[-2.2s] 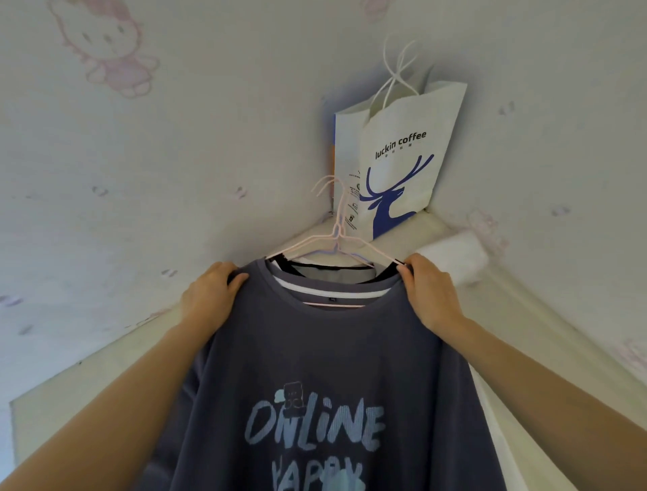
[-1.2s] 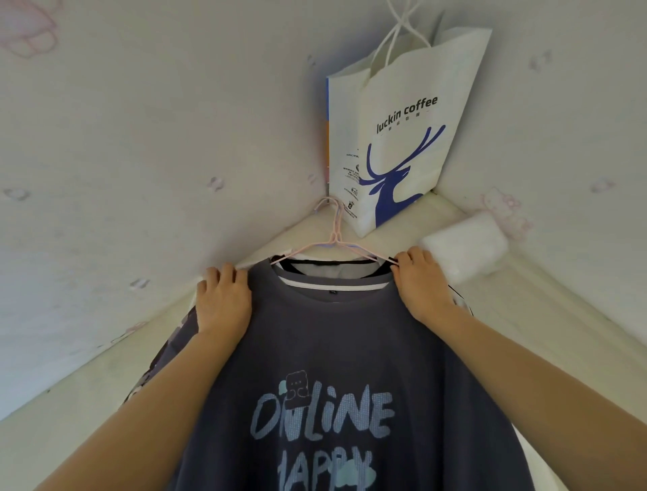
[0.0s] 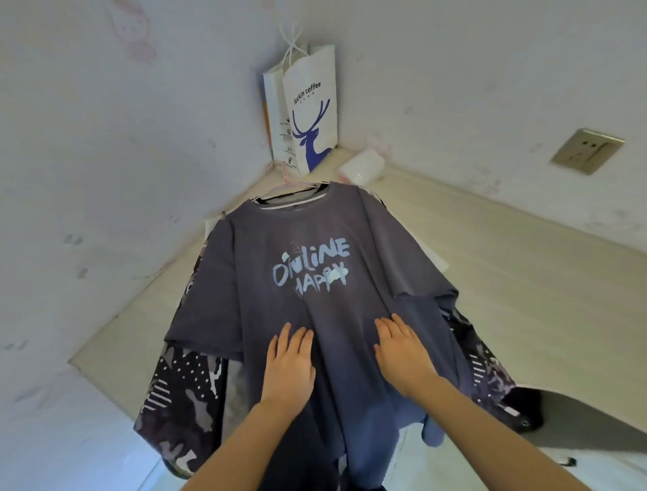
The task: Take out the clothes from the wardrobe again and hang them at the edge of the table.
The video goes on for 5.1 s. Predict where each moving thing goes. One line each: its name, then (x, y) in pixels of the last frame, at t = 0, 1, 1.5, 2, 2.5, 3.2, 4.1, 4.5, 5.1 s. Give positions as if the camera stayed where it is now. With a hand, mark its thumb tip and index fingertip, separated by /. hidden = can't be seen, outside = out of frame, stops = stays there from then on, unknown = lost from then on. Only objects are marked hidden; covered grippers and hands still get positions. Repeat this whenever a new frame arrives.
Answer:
left hand: (308, 378)/(306, 343) outside outside unknown
right hand: (376, 341)/(379, 315) outside unknown

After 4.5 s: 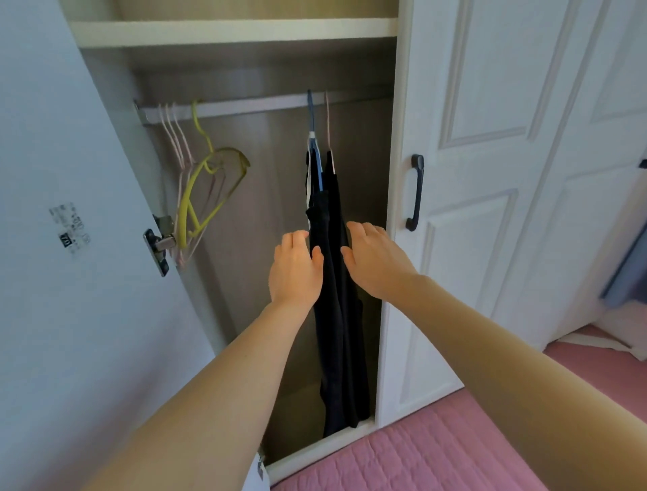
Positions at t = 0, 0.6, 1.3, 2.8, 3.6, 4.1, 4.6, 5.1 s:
black drawstring pants on blue hanger: (328, 304) (313, 296) (301, 282) (307, 307) (306, 369) outside outside outside
black top on pink hanger: (351, 309) (345, 297) (346, 278) (344, 293) (363, 338) (394, 440) outside outside
left hand: (317, 244)/(306, 227) (307, 219)/(300, 212) (307, 185)/(307, 181) (287, 150)/(290, 151) (269, 204)/(279, 220) unknown
right hand: (342, 245)/(347, 227) (322, 211)/(333, 195) (335, 190)/(329, 175) (318, 189)/(315, 171) (330, 242)/(326, 209) unknown

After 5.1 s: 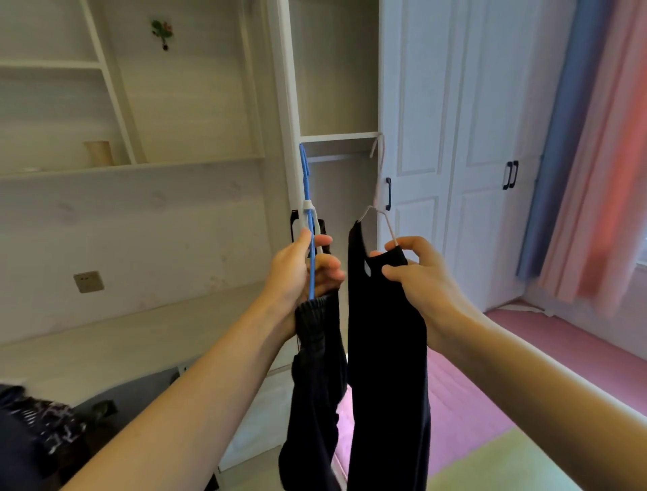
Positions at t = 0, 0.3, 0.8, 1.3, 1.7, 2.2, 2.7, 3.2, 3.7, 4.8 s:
black drawstring pants on blue hanger: (313, 395) (302, 452) outside outside outside outside outside outside outside outside
black top on pink hanger: (389, 375) (403, 413) (401, 456) outside outside outside outside outside outside outside
left hand: (308, 228)/(334, 243) (314, 253)/(340, 264) (256, 291)/(281, 295) (61, 362)/(91, 349) outside outside outside outside outside outside
right hand: (382, 266)/(381, 245) (389, 293)/(381, 269) (347, 334)/(331, 311) (207, 404)/(180, 391) outside outside outside outside outside outside

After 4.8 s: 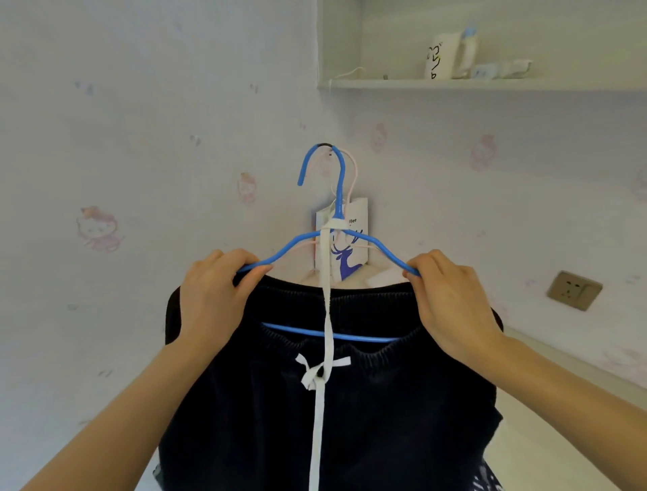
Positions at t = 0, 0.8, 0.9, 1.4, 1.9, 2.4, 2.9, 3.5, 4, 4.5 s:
black drawstring pants on blue hanger: (329, 410) (326, 362) (326, 372) (330, 395) (331, 391) (330, 399) (317, 421) stops
black top on pink hanger: (359, 309) (339, 277) (339, 291) hidden hidden hidden hidden hidden hidden hidden
left hand: (265, 264)/(257, 272) (290, 259)/(284, 265) (292, 275)/(286, 281) (281, 298)/(277, 298) (281, 291)/(275, 290) (279, 299)/(273, 295) (295, 319)/(290, 305) (311, 371)/(306, 365) (305, 450)/(306, 432) outside/(342, 483)
right hand: (413, 278)/(413, 275) (360, 250)/(358, 250) (359, 268)/(357, 267) (359, 286)/(359, 286) (351, 278)/(352, 280) (350, 289)/(349, 284) (354, 308)/(355, 296) (354, 359)/(357, 339) (343, 442)/(358, 410) outside

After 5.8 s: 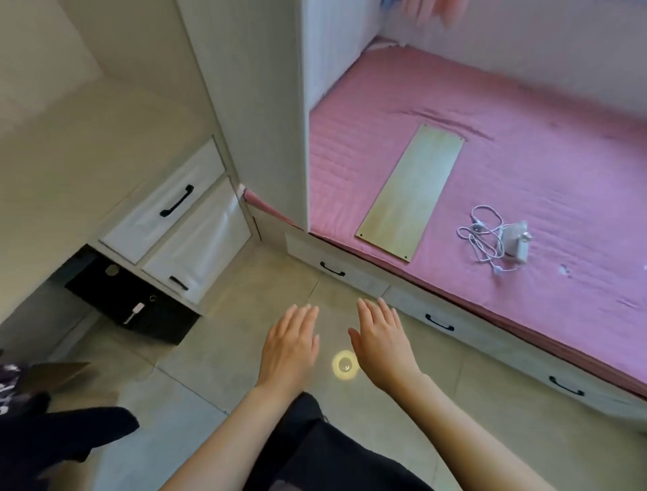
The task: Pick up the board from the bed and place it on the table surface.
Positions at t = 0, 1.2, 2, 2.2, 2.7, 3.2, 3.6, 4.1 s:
long wooden board: (412, 190) (412, 190) (412, 190) (412, 190) (416, 188) (408, 204) (401, 214) (397, 220)
left hand: (315, 339)/(313, 311) (415, 186)/(416, 174) (395, 193)/(389, 189) (389, 200)/(383, 195) (386, 207)/(374, 200) (375, 223)/(363, 214) (368, 225)/(357, 220) (379, 207)/(369, 201)
right hand: (349, 326)/(361, 296) (459, 202)/(468, 194) (440, 199)/(442, 201) (433, 207)/(435, 211) (426, 213)/(425, 215) (412, 225)/(417, 230) (413, 236)/(417, 238) (420, 219)/(419, 221)

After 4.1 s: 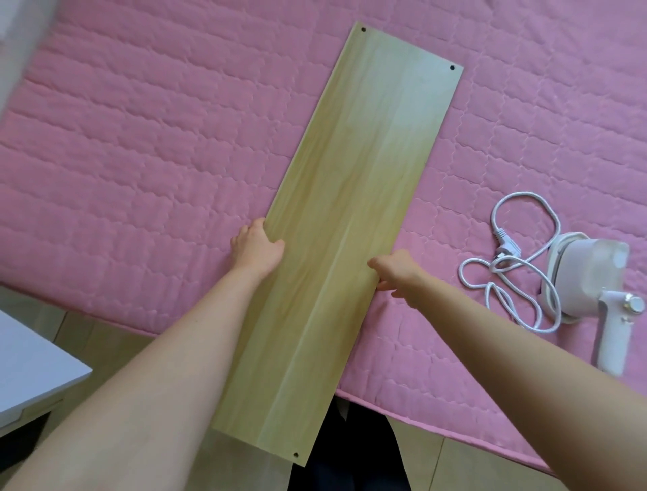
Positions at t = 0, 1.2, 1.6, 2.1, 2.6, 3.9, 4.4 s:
long wooden board: (334, 238) (293, 296) (296, 309) (325, 328) (356, 375) outside hidden
left hand: (278, 240)/(259, 219) (237, 301)/(219, 302) (248, 334)/(233, 329) (302, 386)/(289, 374) (342, 474)/(338, 481) unknown
right hand: (373, 265)/(371, 269) (352, 328)/(353, 316) (337, 288)/(310, 255) (357, 286)/(331, 283) (441, 340)/(396, 346) unknown

